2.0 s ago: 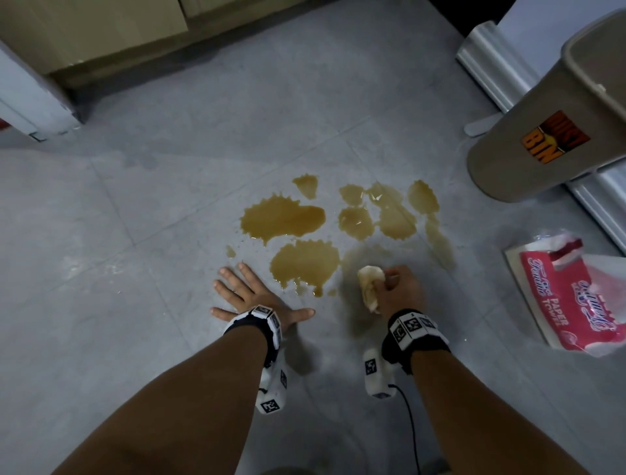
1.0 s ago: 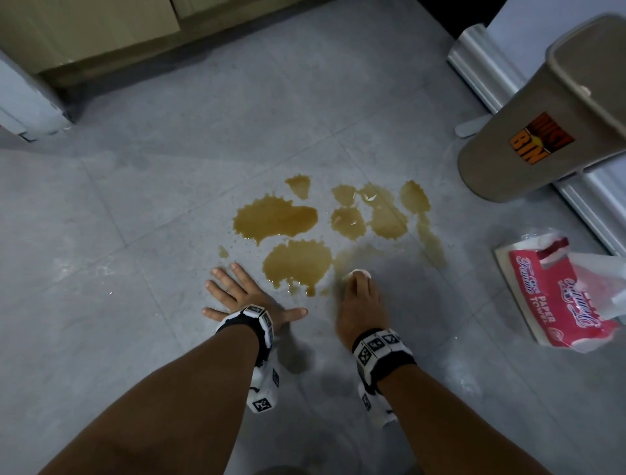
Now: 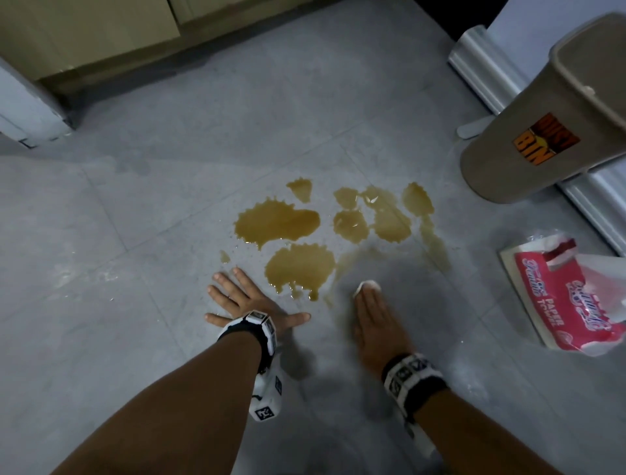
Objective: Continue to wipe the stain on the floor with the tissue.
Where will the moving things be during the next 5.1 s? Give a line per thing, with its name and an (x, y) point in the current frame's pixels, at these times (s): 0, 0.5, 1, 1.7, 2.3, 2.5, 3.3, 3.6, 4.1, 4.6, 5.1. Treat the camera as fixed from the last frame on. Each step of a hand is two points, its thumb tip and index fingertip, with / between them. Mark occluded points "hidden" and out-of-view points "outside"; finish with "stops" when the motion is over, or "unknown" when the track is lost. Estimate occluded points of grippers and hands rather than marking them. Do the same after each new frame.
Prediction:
crumpled stained tissue: (367, 287) (373, 264) (387, 265) (357, 284) (373, 251) (340, 276) (354, 265) (340, 296) (341, 298) (349, 274) (344, 266)
right hand: (358, 327)/(361, 303) (357, 300)/(368, 280) (360, 289)/(381, 261) (364, 330)/(353, 292) (359, 285)/(367, 255) (348, 316)/(330, 280) (345, 295)/(354, 278) (344, 335)/(346, 303) (350, 344)/(341, 302) (350, 314)/(342, 275) (338, 305)/(336, 263)

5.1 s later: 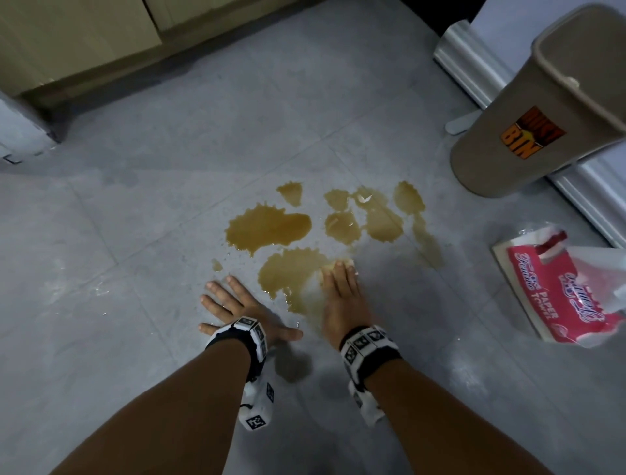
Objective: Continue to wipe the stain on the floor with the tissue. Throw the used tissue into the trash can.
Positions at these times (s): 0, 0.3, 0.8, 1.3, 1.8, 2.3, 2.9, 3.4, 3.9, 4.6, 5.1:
crumpled stained tissue: (337, 268) (347, 283) (344, 298) (330, 291) (333, 330) (334, 318) (324, 313) (309, 329) (325, 334) (341, 325) outside
left hand: (310, 324)/(216, 280) (308, 324)/(215, 280) (309, 325)/(217, 281) (309, 325)/(220, 281) (309, 324)/(219, 281) (310, 326)/(220, 282) (309, 324)/(215, 280) (313, 322)/(218, 281) (309, 328)/(225, 277) (314, 330)/(218, 283) (484, 120)/(482, 67)
right hand: (333, 307)/(329, 266) (351, 325)/(342, 288) (353, 334)/(341, 304) (315, 343)/(320, 308) (348, 315)/(345, 312) (337, 315)/(332, 315) (318, 364)/(323, 321) (326, 372)/(311, 330) (347, 376)/(330, 347) (334, 378)/(341, 355) (620, 119)/(623, 117)

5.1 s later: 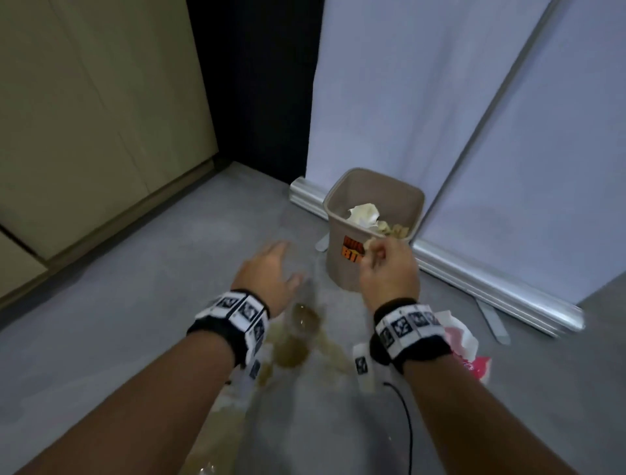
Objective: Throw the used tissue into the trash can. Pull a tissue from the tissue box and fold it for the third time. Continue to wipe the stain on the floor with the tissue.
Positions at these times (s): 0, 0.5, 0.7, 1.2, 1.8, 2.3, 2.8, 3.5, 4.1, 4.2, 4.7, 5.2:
crumpled stained tissue: (372, 246) (385, 224) (387, 224) hidden hidden hidden hidden hidden hidden hidden hidden hidden
white paper tissue sheet: (458, 333) (458, 333) (458, 333) (458, 333) (439, 335) (470, 306) (416, 302) (256, 435) (230, 470) (230, 466) outside (246, 474)
left hand: (299, 271)/(286, 238) (359, 258)/(363, 216) (354, 263)/(361, 215) (383, 293)/(377, 242) (431, 364)/(400, 317) (434, 368)/(397, 320) (354, 300)/(336, 287) (209, 446)/(194, 416) (171, 465)/(169, 467) (165, 464)/(163, 473) outside outside
right hand: (370, 251)/(371, 250) (372, 233)/(375, 230) (371, 237)/(376, 232) (420, 296)/(442, 274) (452, 345)/(455, 335) (488, 311)/(491, 321) (435, 293)/(428, 296) (293, 384)/(295, 349) (268, 420)/(288, 417) (268, 405)/(293, 405) (257, 421)/(267, 397) outside/(243, 448)

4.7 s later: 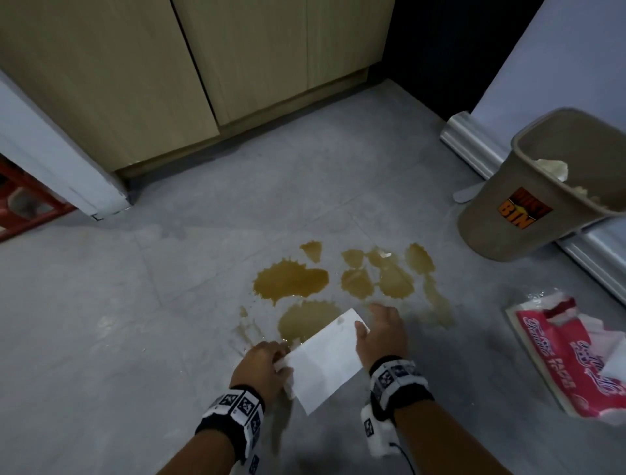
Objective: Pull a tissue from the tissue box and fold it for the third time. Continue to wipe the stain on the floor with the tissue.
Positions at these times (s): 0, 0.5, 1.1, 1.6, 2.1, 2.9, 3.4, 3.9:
white paper tissue sheet: (326, 360) (327, 359) (322, 357) (313, 359) (313, 337) (313, 317) (305, 325) (309, 334)
left hand: (289, 362)/(286, 357) (229, 336)/(203, 318) stops
right hand: (356, 324)/(368, 310) (300, 371)/(331, 339) (312, 382)/(320, 342) (308, 385)/(311, 346) (301, 364)/(315, 336) (296, 349)/(306, 319) (291, 360)/(299, 324) (299, 375)/(300, 337)

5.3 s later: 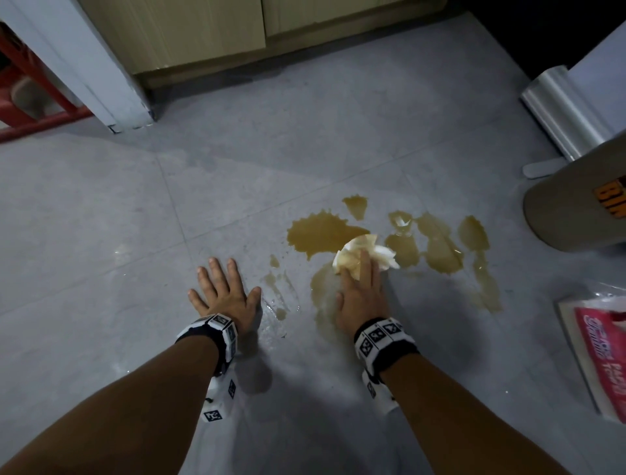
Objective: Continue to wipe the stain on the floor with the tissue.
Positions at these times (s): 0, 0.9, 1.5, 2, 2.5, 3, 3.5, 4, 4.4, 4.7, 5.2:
white paper tissue sheet: (363, 256) (356, 304) (372, 291) (393, 297) (357, 290) (339, 317) (332, 320) (321, 313) (335, 299) (345, 331) (337, 314)
right hand: (339, 296)/(344, 267) (365, 341)/(357, 301) (366, 334)/(369, 294) (386, 334)/(390, 302) (352, 323)/(353, 296) (353, 317)/(349, 312) (321, 357)/(340, 316) (310, 347)/(328, 309) (324, 329)/(343, 296) (345, 368)/(349, 329) (336, 345)/(344, 310)

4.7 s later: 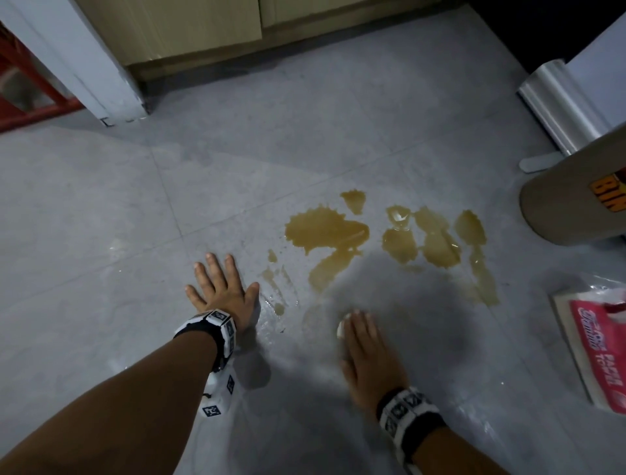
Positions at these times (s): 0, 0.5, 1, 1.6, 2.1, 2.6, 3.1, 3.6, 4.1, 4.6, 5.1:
white paper tissue sheet: (343, 326) (335, 309) (328, 297) (295, 291) (333, 292) (326, 293) (354, 304) hidden hidden hidden hidden
right hand: (344, 363)/(347, 324) (335, 340)/(342, 305) (326, 328)/(337, 290) (294, 315)/(301, 278) (333, 322)/(329, 299) (330, 288)/(331, 295) (315, 333)/(333, 302) (317, 326)/(328, 288) (299, 318)/(307, 281) (311, 333)/(309, 289) (345, 344)/(343, 335)

